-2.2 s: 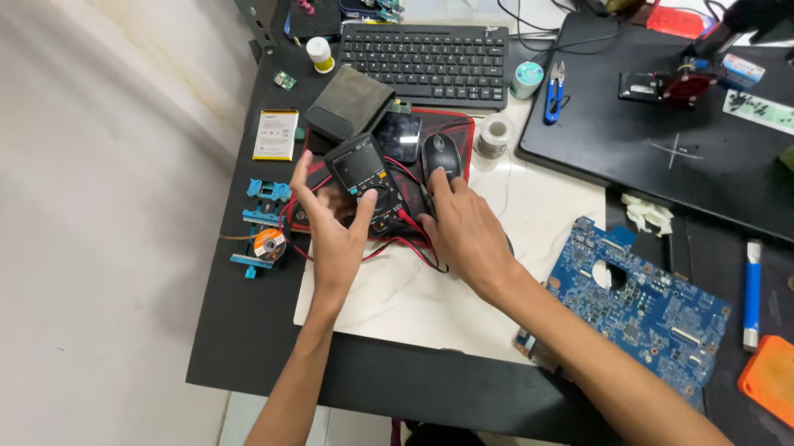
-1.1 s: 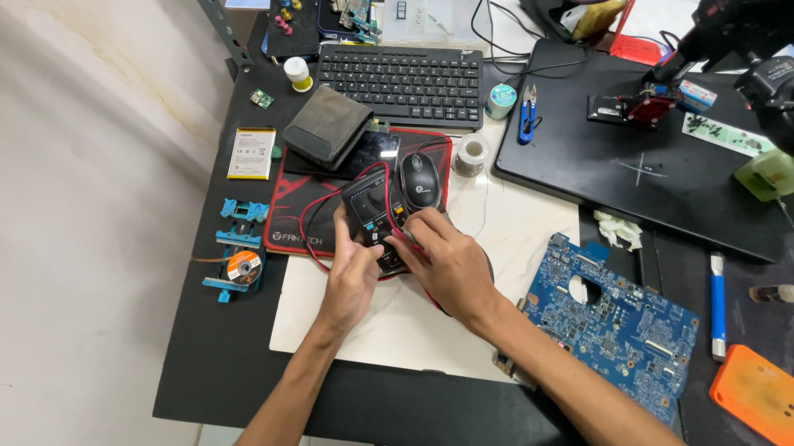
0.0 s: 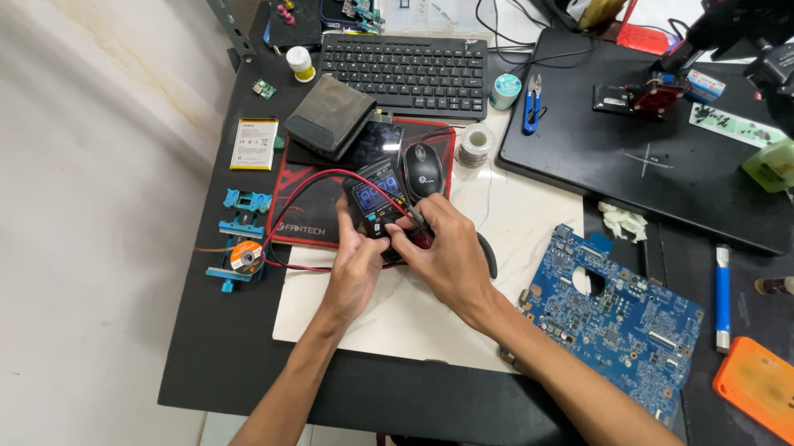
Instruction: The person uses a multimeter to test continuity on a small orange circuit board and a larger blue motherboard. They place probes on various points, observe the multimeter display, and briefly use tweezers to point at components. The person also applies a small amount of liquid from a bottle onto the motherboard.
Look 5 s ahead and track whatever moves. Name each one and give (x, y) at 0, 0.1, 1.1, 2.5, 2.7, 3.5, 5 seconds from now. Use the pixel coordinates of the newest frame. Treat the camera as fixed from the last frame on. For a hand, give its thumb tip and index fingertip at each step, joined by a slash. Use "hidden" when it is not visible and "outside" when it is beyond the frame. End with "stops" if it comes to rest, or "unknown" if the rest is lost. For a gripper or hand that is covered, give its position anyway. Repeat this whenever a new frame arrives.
black digital multimeter: (380, 211) (380, 211) (381, 217) (394, 209) (390, 207) (475, 260) hidden
red multimeter probe: (419, 228) (420, 228) (432, 222) (536, 267) (570, 282) outside outside
black multimeter probe: (427, 228) (427, 228) (438, 221) hidden hidden outside outside
small orange square board: (758, 384) (758, 384) (758, 384) (758, 384) (758, 384) (758, 384) outside
left hand: (385, 243)/(362, 182) (385, 244)/(360, 183) (386, 244)/(364, 188) (391, 211)/(358, 173) (389, 219)/(349, 179) unknown
right hand: (392, 230)/(411, 228) (392, 231)/(412, 229) (397, 225)/(418, 230) (547, 301)/(538, 287) (593, 331)/(579, 319) outside outside

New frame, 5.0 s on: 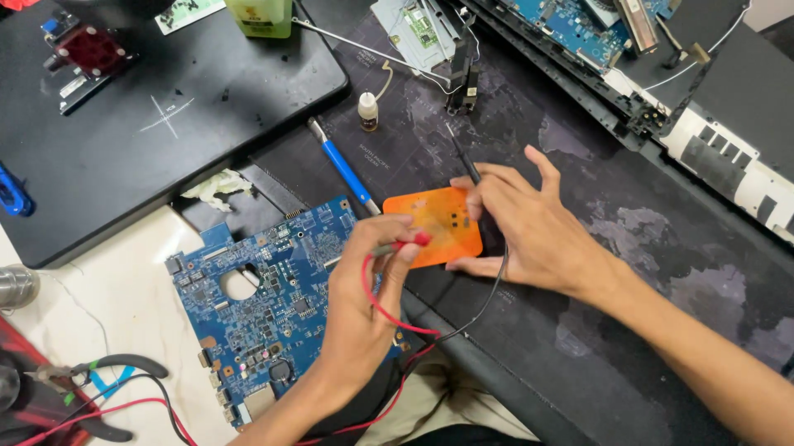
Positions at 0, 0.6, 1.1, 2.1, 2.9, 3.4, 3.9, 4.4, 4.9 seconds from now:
red multimeter probe: (407, 242) (405, 217) (400, 243) (398, 246) (396, 247) (397, 249) (397, 246) (398, 246) (392, 238)
black multimeter probe: (470, 168) (501, 261) (539, 278) (511, 273) (506, 273) (506, 272) (507, 271) (507, 270) (509, 263)
small orange square board: (433, 227) (416, 251) stops
left hand: (409, 246)/(404, 234) (401, 221)/(428, 212) (417, 246)/(417, 236) (417, 248)/(418, 243) (416, 249)/(416, 246) (417, 250)/(417, 247) (418, 248)/(418, 245) (417, 247)/(419, 245) (414, 241)/(417, 236)
right hand: (458, 270)/(479, 209) (532, 284)/(507, 240) (502, 271)/(502, 259) (480, 275)/(484, 261) (478, 276)/(481, 262) (477, 276)/(479, 261) (479, 276)/(481, 262) (480, 275)/(481, 260) (482, 265)/(487, 254)

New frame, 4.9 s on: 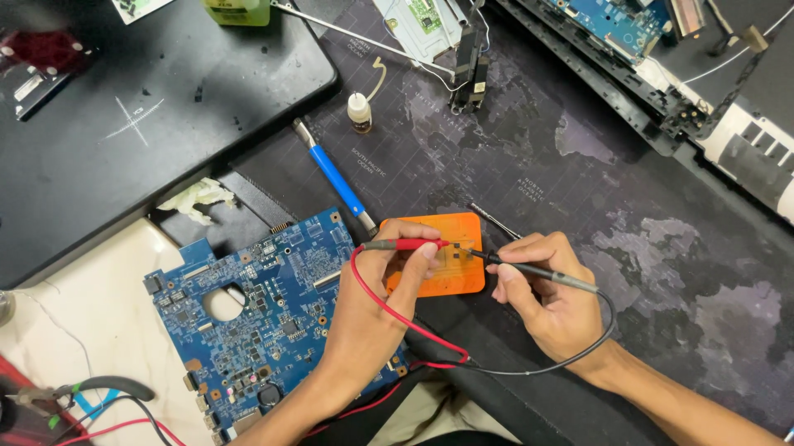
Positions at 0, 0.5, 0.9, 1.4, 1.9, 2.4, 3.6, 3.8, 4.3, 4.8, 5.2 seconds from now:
red multimeter probe: (407, 244) (408, 244) (409, 245) (409, 246) (411, 247) (405, 247) (297, 352) outside outside outside outside
black multimeter probe: (536, 270) (535, 271) (534, 272) (533, 270) (536, 270) (535, 270) (521, 345) (367, 417) (290, 389) (488, 263) (227, 346)
small orange square board: (432, 255) (432, 255) (432, 255) (432, 255) (432, 255) (432, 255) (432, 255) (432, 255) (432, 255) (440, 272) (197, 362)
left hand: (431, 250)/(435, 242) (433, 249)/(438, 242) (430, 251)/(436, 243) (430, 251)/(437, 244) (432, 251)/(438, 245) (422, 250)/(428, 244) (305, 352)/(339, 335) outside outside outside outside
right hand: (505, 271)/(512, 259) (503, 274)/(506, 260) (501, 274)/(505, 260) (502, 274)/(505, 259) (503, 273)/(506, 260) (504, 273)/(508, 259) (479, 323)/(476, 310) (307, 400)/(298, 391) (258, 418)/(260, 365) (463, 304)/(474, 254) (250, 394)/(217, 349)

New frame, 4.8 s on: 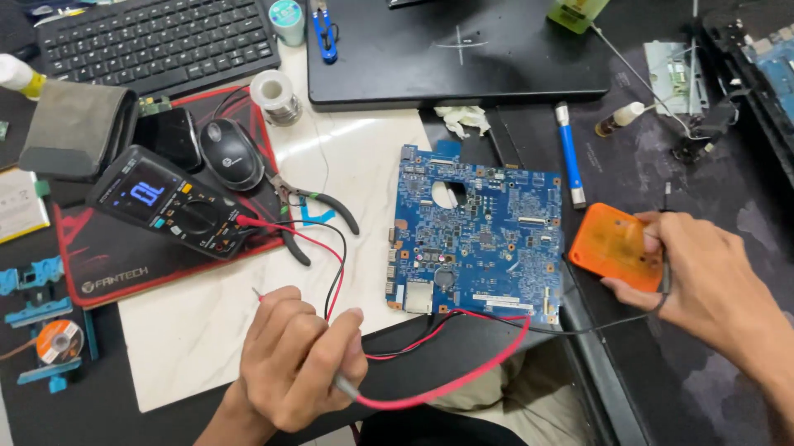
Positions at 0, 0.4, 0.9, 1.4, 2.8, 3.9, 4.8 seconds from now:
red multimeter probe: (310, 349) (313, 230) (346, 170) (352, 222) (379, 203) stops
black multimeter probe: (666, 254) (473, 213) (463, 170) (497, 201) (478, 216) (479, 211) (481, 209)
small orange square board: (618, 248) (440, 215) (393, 203) stops
left hand: (343, 318)/(341, 309) (346, 238)/(349, 202) (365, 181)/(375, 160) (380, 214)/(376, 193) (397, 209)/(399, 196) stops
right hand: (616, 282)/(659, 243) (455, 260)/(471, 210) (454, 170)/(442, 146) (462, 204)/(448, 191) (446, 221)/(448, 210) (445, 219)/(449, 208) (446, 214)/(449, 205)

